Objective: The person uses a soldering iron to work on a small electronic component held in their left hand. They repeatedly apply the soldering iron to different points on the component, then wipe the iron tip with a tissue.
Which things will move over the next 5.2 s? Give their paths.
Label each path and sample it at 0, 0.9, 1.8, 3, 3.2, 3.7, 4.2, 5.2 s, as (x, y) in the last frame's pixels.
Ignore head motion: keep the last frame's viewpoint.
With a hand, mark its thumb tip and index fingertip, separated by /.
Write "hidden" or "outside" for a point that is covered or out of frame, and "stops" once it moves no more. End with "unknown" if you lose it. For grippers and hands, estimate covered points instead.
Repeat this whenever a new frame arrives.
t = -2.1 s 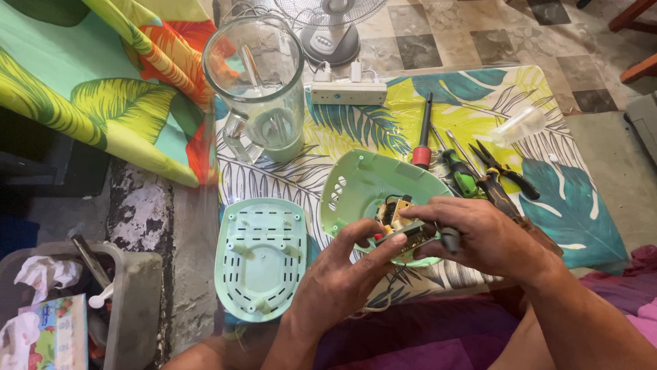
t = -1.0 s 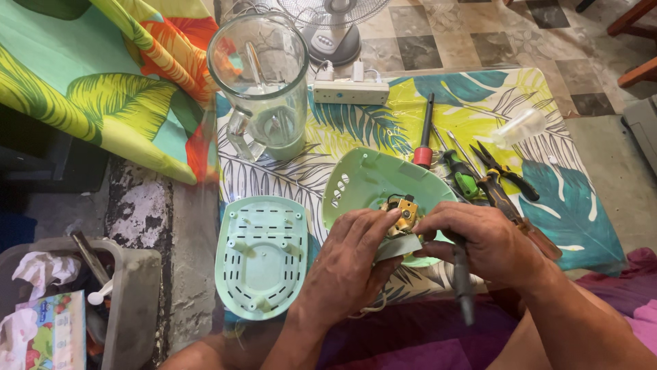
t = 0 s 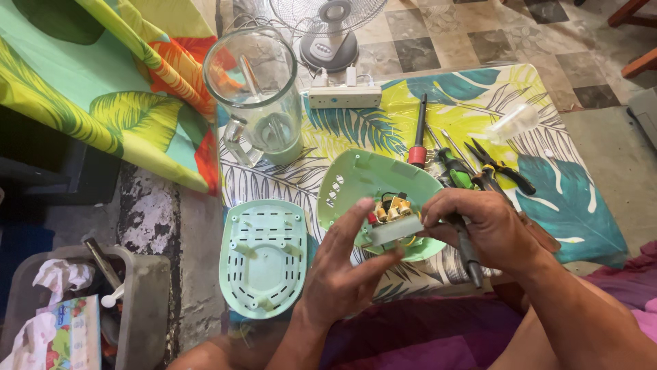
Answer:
small push-button switch assembly: (394, 228) (373, 235) (374, 241) stops
long black hand tool: (465, 248) (535, 197) (509, 244) (507, 244) (508, 240) (505, 243) (511, 237) (502, 236)
left hand: (385, 262)/(399, 249) (383, 255)/(387, 224) (383, 259)/(386, 232) (380, 257)/(381, 230) (381, 259)/(382, 232) (380, 258)/(379, 229) (386, 257)/(383, 226) (385, 260)/(383, 224)
right hand: (426, 234)/(431, 222) (495, 215)/(455, 216) (422, 259)/(407, 245) (418, 254)/(404, 245) (420, 260)/(405, 252) (418, 255)/(404, 246) (416, 250)/(407, 243) (411, 255)/(401, 246)

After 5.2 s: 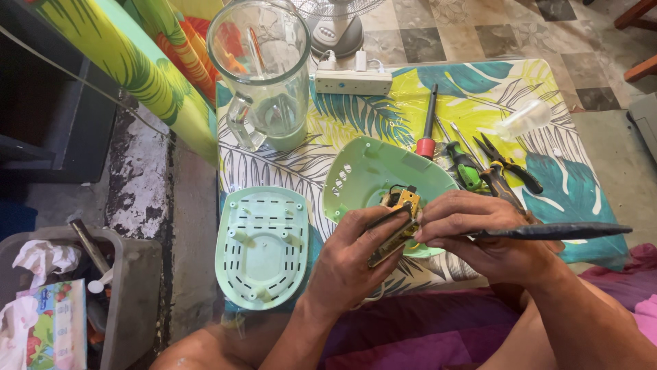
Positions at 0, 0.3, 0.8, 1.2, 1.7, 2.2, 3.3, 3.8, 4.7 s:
small push-button switch assembly: (391, 231) (392, 231) (392, 232) (389, 231) (388, 232) (396, 232) (395, 234) (398, 234) (407, 235)
long black hand tool: (528, 232) (528, 233) (527, 232) (523, 241) (522, 239) (532, 222) (537, 234) (542, 256) (558, 221)
left hand: (401, 252)/(404, 214) (401, 252)/(404, 216) (401, 253)/(404, 217) (397, 252)/(401, 216) (397, 253)/(401, 217) (397, 256)/(411, 232) (401, 258)/(412, 230) (402, 259)/(413, 229) (415, 259)/(423, 232)
right hand: (429, 248)/(420, 239) (429, 248)/(420, 238) (431, 249)/(420, 238) (428, 249)/(419, 237) (429, 248)/(419, 239) (437, 252)/(427, 241) (444, 257)/(434, 246) (450, 265)/(434, 252) (470, 234)/(467, 225)

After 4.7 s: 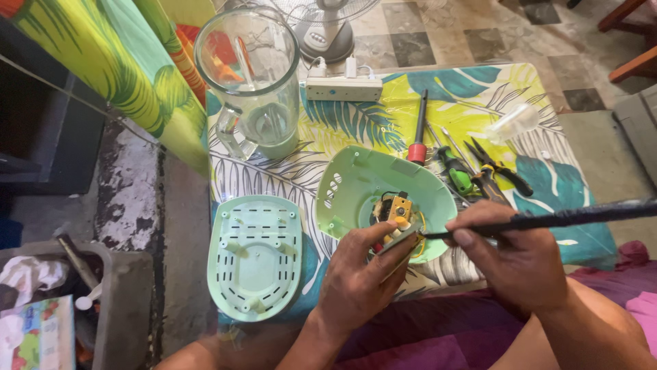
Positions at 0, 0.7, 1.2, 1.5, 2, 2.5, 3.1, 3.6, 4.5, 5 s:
small push-button switch assembly: (398, 238) (421, 244) (419, 244) (419, 243) (420, 243) (422, 242) (423, 241) (424, 241) (399, 213) (406, 214)
long black hand tool: (544, 221) (568, 271) (549, 303) (542, 311) (524, 313) (524, 316) (519, 317) (544, 315) (508, 257) (461, 262)
left hand: (406, 262)/(414, 235) (414, 263)/(435, 242) (413, 267)/(430, 243) (413, 265)/(431, 239) (415, 264)/(431, 237) (414, 261)/(431, 235) (413, 261)/(431, 236) (415, 264)/(432, 240) (391, 245)/(396, 191) (395, 249)/(406, 198)
right hand: (459, 236)/(457, 227) (485, 260)/(487, 246) (466, 270)/(479, 255) (455, 269)/(462, 256) (450, 268)/(454, 255) (450, 269)/(455, 256) (450, 271)/(455, 258) (458, 278)/(457, 264) (444, 229)/(458, 203) (428, 229)/(443, 207)

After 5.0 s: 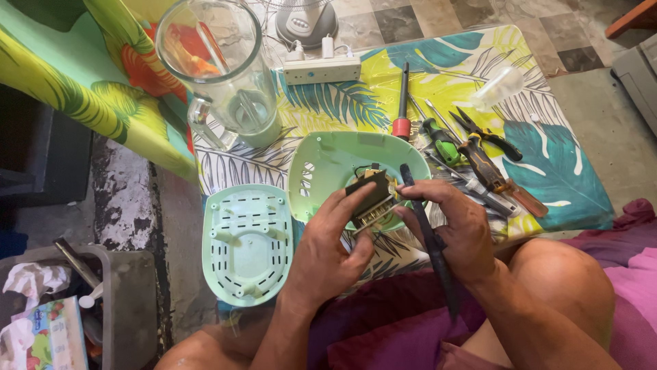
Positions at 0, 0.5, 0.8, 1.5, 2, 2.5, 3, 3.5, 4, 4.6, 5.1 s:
small push-button switch assembly: (373, 199) (376, 206) (379, 209) (382, 210) (384, 210) (383, 209) (381, 208) (381, 212) (380, 215) (370, 209) (378, 211)
long black hand tool: (430, 243) (496, 242) (504, 250) (501, 256) (502, 258) (503, 256) (443, 220) (436, 223) (436, 225) (504, 177) (511, 219)
left hand: (364, 234)/(370, 183) (378, 237)/(386, 206) (376, 243)/(386, 212) (375, 241)/(389, 209) (379, 240)/(390, 213) (379, 240)/(389, 209) (378, 238)/(377, 209) (375, 244)/(370, 218) (375, 251)/(365, 224) (371, 237)/(362, 215) (373, 240)/(363, 217)
right hand: (398, 213)/(409, 190) (445, 228)/(426, 215) (442, 231)/(436, 220) (436, 236)/(430, 226) (439, 239)/(431, 229) (441, 238)/(433, 228) (407, 227)/(406, 190) (402, 227)/(400, 191) (402, 229)/(399, 193) (467, 171)/(465, 142) (449, 226)/(434, 206)

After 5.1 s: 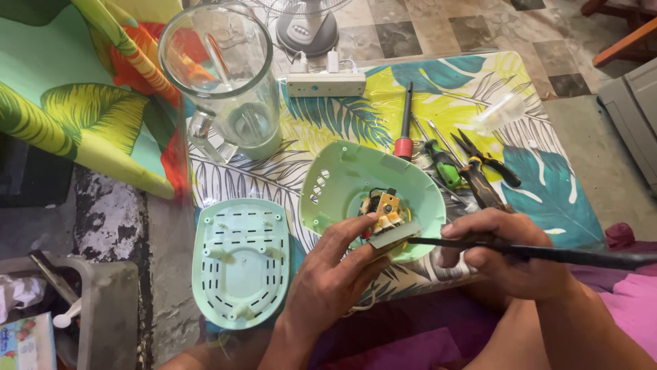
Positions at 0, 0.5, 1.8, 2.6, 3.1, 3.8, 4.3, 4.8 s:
small push-button switch assembly: (393, 235) (388, 235) (406, 232) (405, 223) (406, 224) (406, 223) (401, 221) (405, 226)
long black hand tool: (534, 253) (534, 230) (498, 263) (486, 258) (476, 262) (475, 263) (477, 269) (484, 268)
mint green blender motor housing: (372, 199) (372, 201) (383, 195) (390, 195) stops
left hand: (387, 265)/(379, 242) (382, 266)/(381, 231) (396, 260)/(391, 240) (391, 253)/(393, 235) (386, 247)/(387, 224) (396, 246)/(394, 235) (387, 242)/(380, 227) (389, 245)/(385, 230)
right hand: (468, 255)/(451, 232) (469, 239)/(454, 227) (434, 257)/(428, 252) (428, 255)/(421, 243) (424, 258)/(418, 244) (424, 259)/(420, 246) (422, 259)/(416, 245) (445, 257)/(431, 240)

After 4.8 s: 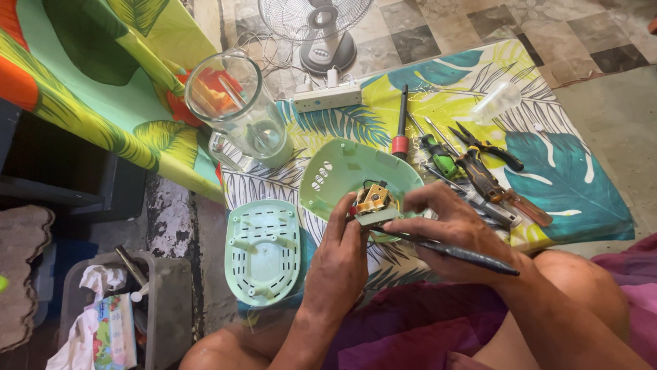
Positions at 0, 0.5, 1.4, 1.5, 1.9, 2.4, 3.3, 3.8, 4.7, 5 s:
small push-button switch assembly: (377, 216) (371, 202) (372, 210) (371, 211) (366, 206) (369, 219) stops
long black hand tool: (443, 249) (450, 242) (448, 270) (448, 270) (471, 222) (489, 219) (474, 244) (463, 255) (454, 250) (454, 254)
left hand: (364, 234)/(359, 220) (367, 231)/(369, 220) (365, 228)/(358, 218) (364, 229)/(357, 220) (364, 231)/(365, 212) (365, 242)/(363, 212) (365, 242)/(369, 220) (364, 245)/(376, 217) (367, 241)/(364, 221) (362, 243)/(365, 213)
right hand: (413, 241)/(390, 225) (404, 212)/(377, 191) (385, 242)/(384, 225) (385, 242)/(383, 225) (401, 236)/(399, 223) (412, 243)/(410, 233) (401, 241)/(395, 227) (396, 245)/(390, 230) stops

